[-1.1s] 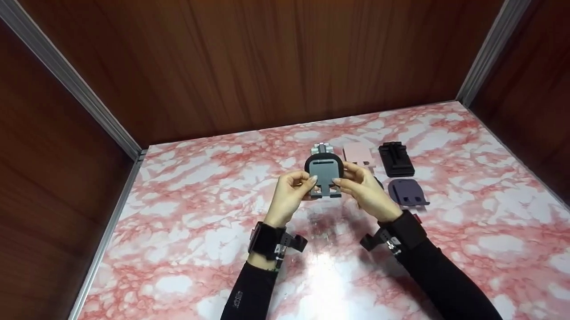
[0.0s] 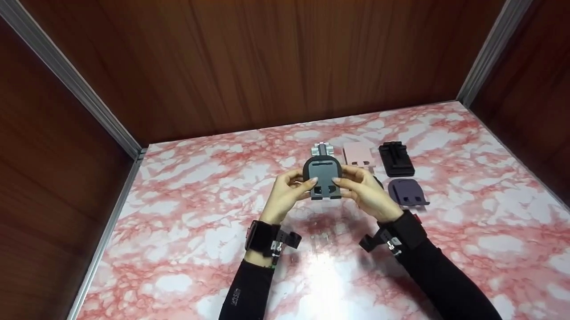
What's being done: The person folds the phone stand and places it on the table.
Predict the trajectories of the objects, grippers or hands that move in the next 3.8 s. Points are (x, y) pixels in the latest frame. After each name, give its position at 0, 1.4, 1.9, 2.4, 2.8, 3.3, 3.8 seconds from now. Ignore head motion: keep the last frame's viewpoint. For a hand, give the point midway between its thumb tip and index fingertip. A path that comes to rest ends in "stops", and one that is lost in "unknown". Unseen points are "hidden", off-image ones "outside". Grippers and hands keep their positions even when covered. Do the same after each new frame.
dark gray folding phone stand: (322, 176) (322, 181) (326, 185) (333, 171) (331, 184) (330, 191) (329, 192)
left hand: (321, 175) (320, 182) (322, 182) (300, 160) (293, 163) (291, 169) (287, 169)
right hand: (336, 171) (333, 174) (335, 176) (343, 164) (340, 171) (339, 179) (343, 183)

